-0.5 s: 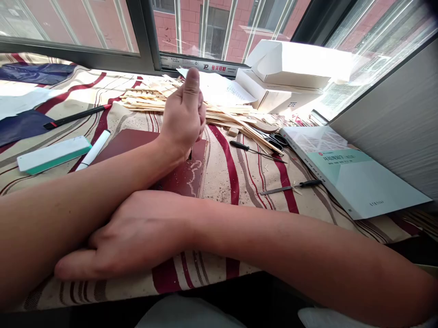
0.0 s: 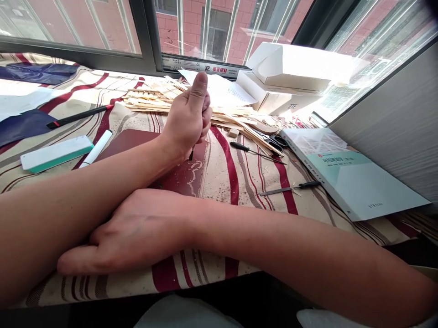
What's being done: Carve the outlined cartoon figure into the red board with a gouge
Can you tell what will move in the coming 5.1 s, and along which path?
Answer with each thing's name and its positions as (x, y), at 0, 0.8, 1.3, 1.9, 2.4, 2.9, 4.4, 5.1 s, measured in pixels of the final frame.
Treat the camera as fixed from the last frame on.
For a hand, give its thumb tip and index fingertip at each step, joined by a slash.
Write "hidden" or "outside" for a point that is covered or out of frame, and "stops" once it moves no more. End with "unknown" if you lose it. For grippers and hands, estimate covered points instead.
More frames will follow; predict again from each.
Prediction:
red carving board: (160, 177) (160, 177) (151, 172) (159, 175) (181, 193) (178, 209) (167, 198) (167, 198)
wooden-handled gouge: (196, 126) (201, 127) (196, 122) (203, 123) (208, 123) (207, 122) (181, 118) (190, 109)
left hand: (204, 70)/(199, 106) (213, 76)/(205, 111) (209, 60)/(201, 106) (223, 63)/(209, 105) (212, 71)/(212, 106) (208, 73)/(207, 105) (178, 66)/(186, 101) (181, 50)/(187, 93)
right hand: (11, 295)/(93, 257) (88, 260)/(85, 266) (138, 214)/(132, 206) (73, 230)/(50, 236) (126, 309)/(103, 305) (214, 231)/(207, 164) (209, 154)/(198, 135) (210, 159)/(197, 139)

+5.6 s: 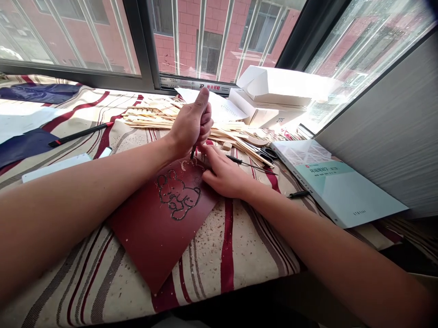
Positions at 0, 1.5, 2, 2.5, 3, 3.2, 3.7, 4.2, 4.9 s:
wooden-handled gouge: (198, 129) (200, 129) (190, 129) (194, 128) (186, 123) (193, 127) (199, 130) (201, 133) (190, 131)
left hand: (205, 86)/(201, 119) (199, 85)/(198, 118) (186, 84)/(187, 116) (194, 87)/(193, 119) (182, 75)/(185, 112) (191, 85)/(193, 119) (213, 90)/(205, 124) (222, 100)/(208, 128) (197, 83)/(196, 117)
right hand: (205, 173)/(194, 151) (204, 172)/(195, 155) (204, 172)/(194, 150) (204, 172)/(194, 150) (204, 171)/(193, 152) (204, 171)/(193, 152) (204, 171)/(195, 161) (204, 172)/(194, 161) (202, 170)/(195, 150)

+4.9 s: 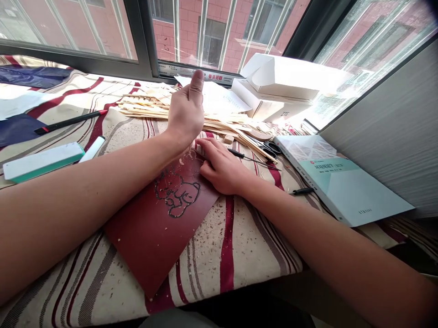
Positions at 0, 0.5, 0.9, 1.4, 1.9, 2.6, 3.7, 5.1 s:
red carving board: (163, 211) (163, 211) (163, 211) (163, 211) (161, 210) (143, 209) stops
wooden-handled gouge: (190, 121) (195, 122) (192, 121) (182, 120) (185, 120) (181, 122) (187, 124) (173, 125)
left hand: (198, 67)/(196, 106) (213, 73)/(202, 110) (191, 65)/(193, 102) (184, 73)/(186, 106) (187, 74)/(188, 104) (189, 77)/(181, 108) (200, 78)/(192, 112) (173, 75)/(176, 104)
right hand: (201, 164)/(194, 143) (202, 165)/(193, 143) (202, 164)/(192, 143) (202, 167)/(190, 144) (202, 178)/(187, 147) (182, 221)/(182, 162) stops

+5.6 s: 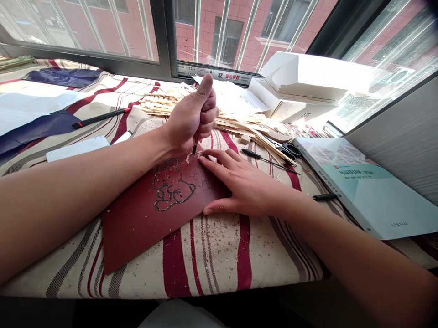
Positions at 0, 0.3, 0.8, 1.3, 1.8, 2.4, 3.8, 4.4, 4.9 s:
wooden-handled gouge: (201, 120) (197, 121) (198, 120) (190, 123) (194, 120) (199, 115) (205, 122) (211, 124) (199, 120)
left hand: (213, 75)/(203, 108) (200, 69)/(199, 107) (210, 74)/(203, 109) (191, 73)/(193, 105) (201, 67)/(195, 108) (202, 55)/(196, 105) (226, 75)/(212, 112) (234, 80)/(218, 115) (209, 63)/(200, 111)
right hand: (200, 216)/(198, 158) (199, 216)/(198, 157) (199, 216)/(198, 157) (199, 218)/(198, 157) (199, 217)/(198, 157) (200, 216)/(197, 158) (208, 210)/(199, 159) stops

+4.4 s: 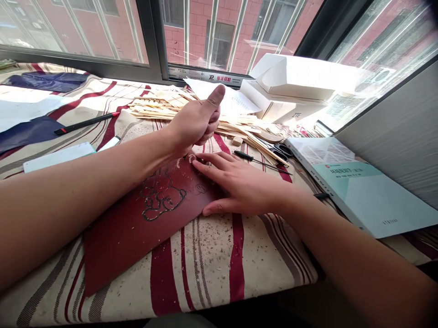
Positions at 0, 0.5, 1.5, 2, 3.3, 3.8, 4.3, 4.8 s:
wooden-handled gouge: (200, 127) (187, 123) (184, 117) (191, 121) hidden (187, 123) (184, 123) (180, 120)
left hand: (222, 82)/(206, 117) (194, 65)/(188, 114) (199, 45)/(188, 105) (213, 52)/(194, 111) unknown

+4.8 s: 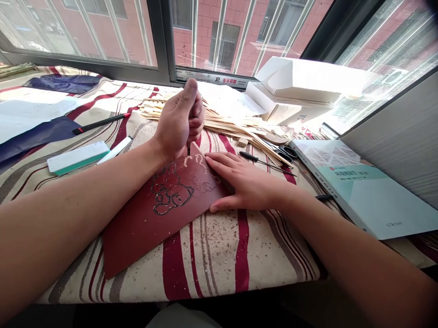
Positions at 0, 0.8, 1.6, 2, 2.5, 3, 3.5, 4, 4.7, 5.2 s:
red carving board: (160, 205) (160, 205) (160, 205) (160, 205) (160, 205) (160, 205) (170, 204) (177, 206) stops
wooden-handled gouge: (191, 122) (203, 124) (194, 117) (198, 124) (196, 125) (206, 125) (213, 119) (196, 126) (197, 127) hidden
left hand: (200, 66)/(196, 113) (212, 84)/(208, 114) (194, 65)/(196, 103) (210, 78)/(196, 105) (210, 89)/(213, 89) (172, 173)/(182, 150) (192, 173)/(197, 157) (194, 170)/(201, 156) (195, 169)/(200, 151) (196, 169)/(200, 149)
right hand: (207, 215)/(201, 158) (205, 215)/(200, 158) (206, 213)/(201, 157) (206, 214)/(201, 158) (202, 153)/(203, 140) (180, 114)/(195, 134) (190, 96)/(195, 104) (167, 85)/(192, 114) (173, 94)/(190, 117) unknown

